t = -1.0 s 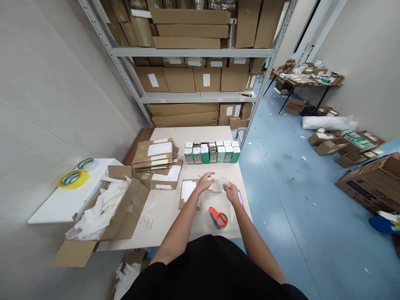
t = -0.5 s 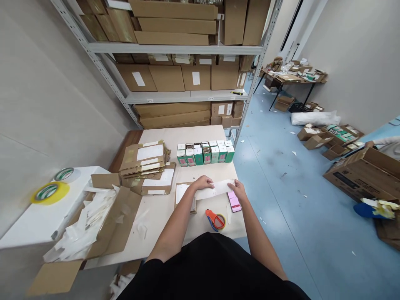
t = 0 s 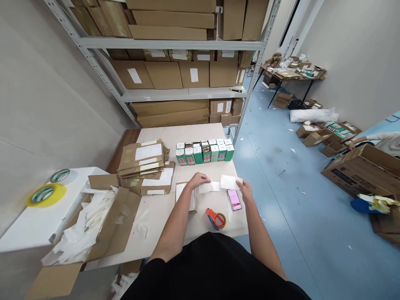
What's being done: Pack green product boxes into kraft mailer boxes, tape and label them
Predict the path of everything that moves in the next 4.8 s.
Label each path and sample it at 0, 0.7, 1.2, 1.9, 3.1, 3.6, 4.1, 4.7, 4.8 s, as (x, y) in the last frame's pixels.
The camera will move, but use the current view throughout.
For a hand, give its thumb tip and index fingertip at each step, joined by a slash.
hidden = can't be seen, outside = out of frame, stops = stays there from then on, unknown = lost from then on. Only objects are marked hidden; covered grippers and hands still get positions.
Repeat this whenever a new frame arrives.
white shipping label: (229, 182) (225, 185) (193, 183) (187, 184) (190, 197) (188, 197) (160, 211) outside outside
left hand: (211, 183)/(209, 183) (207, 180)/(207, 172) (194, 190)/(193, 190) (187, 193)/(188, 191) (186, 192)/(193, 193) (188, 196)/(190, 198) (154, 213)/(160, 212) outside outside
right hand: (236, 181)/(236, 182) (233, 184)/(232, 182) (205, 185)/(205, 184) (198, 196)/(198, 197) (198, 197)/(199, 198) (195, 199)/(197, 199) (164, 211)/(166, 209) outside outside

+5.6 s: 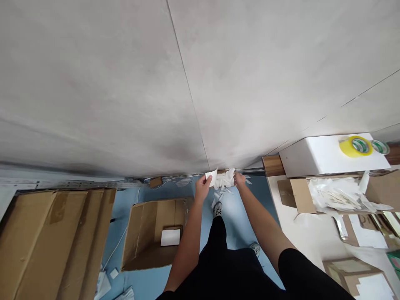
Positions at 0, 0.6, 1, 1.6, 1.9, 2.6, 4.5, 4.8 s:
white shipping label: (211, 177) (283, 185) (391, 263) outside outside (359, 275) (350, 270) (355, 277)
left hand: (212, 176)/(213, 178) (278, 194)/(274, 186) (365, 270)/(374, 237) outside outside (348, 265)/(350, 268) (339, 261)/(337, 256) (345, 273)/(354, 274)

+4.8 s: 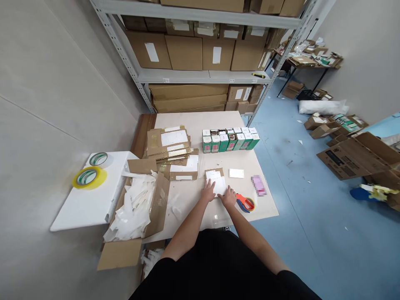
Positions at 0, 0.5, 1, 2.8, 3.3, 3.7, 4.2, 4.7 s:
small kraft mailer box: (215, 182) (212, 183) (205, 184) outside outside outside outside hidden
left hand: (215, 194)/(216, 185) (213, 192)/(208, 183) (197, 193)/(196, 189) outside outside unknown
right hand: (220, 195)/(227, 189) (216, 195)/(219, 189) (211, 195)/(216, 189) outside outside outside outside (196, 241)/(190, 232)

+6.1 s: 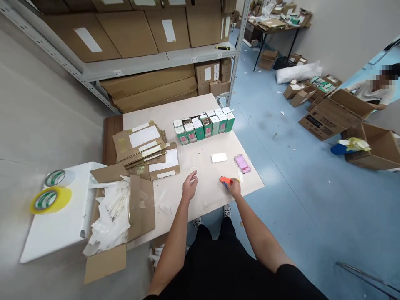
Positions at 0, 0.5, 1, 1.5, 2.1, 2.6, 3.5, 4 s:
orange and blue tape dispenser: hidden (225, 182) (224, 170) (222, 169) (219, 163) (170, 183) (59, 230) (51, 243)
left hand: (197, 178)/(196, 172) (203, 178)/(201, 173) (220, 165)/(219, 161) (220, 161)/(220, 163) (209, 169)/(198, 151) (162, 187)/(147, 177) outside outside/(4, 296)

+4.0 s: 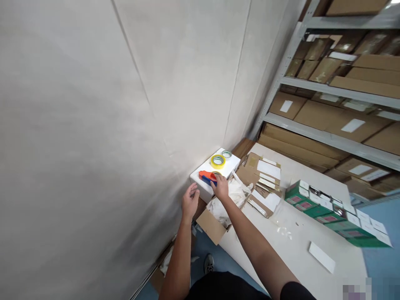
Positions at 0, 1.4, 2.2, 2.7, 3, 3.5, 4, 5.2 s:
green and white product box: (296, 196) (296, 196) (295, 189) (293, 191) (297, 200) (280, 226) (278, 234) (281, 237)
left hand: (198, 189)/(196, 183) (310, 209)/(306, 199) (293, 196)/(293, 187) (292, 196)/(293, 189) (294, 201)/(296, 196) (275, 229)/(279, 225) (273, 238)/(278, 234) (273, 223)/(271, 211)
right hand: (212, 182)/(213, 175) (322, 212)/(325, 205) (301, 202)/(303, 193) unknown

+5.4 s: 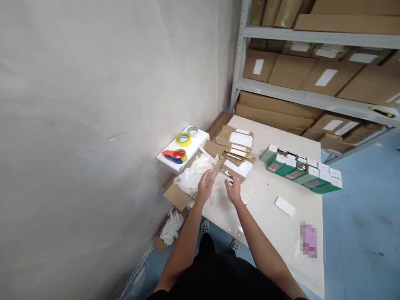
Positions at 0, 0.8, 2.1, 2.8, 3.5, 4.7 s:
orange and blue tape dispenser: (175, 156) (174, 157) (273, 218) (284, 243) (278, 239) (278, 239)
left hand: (213, 178)/(210, 169) (144, 179)/(142, 173) (235, 187)/(233, 181) (242, 198)/(242, 191) (238, 199)/(242, 193) (240, 193)/(243, 190)
right hand: (226, 180)/(227, 172) (176, 162)/(176, 158) (269, 224)/(270, 221) (272, 230)/(274, 224) (241, 206)/(244, 195) (240, 204)/(244, 195)

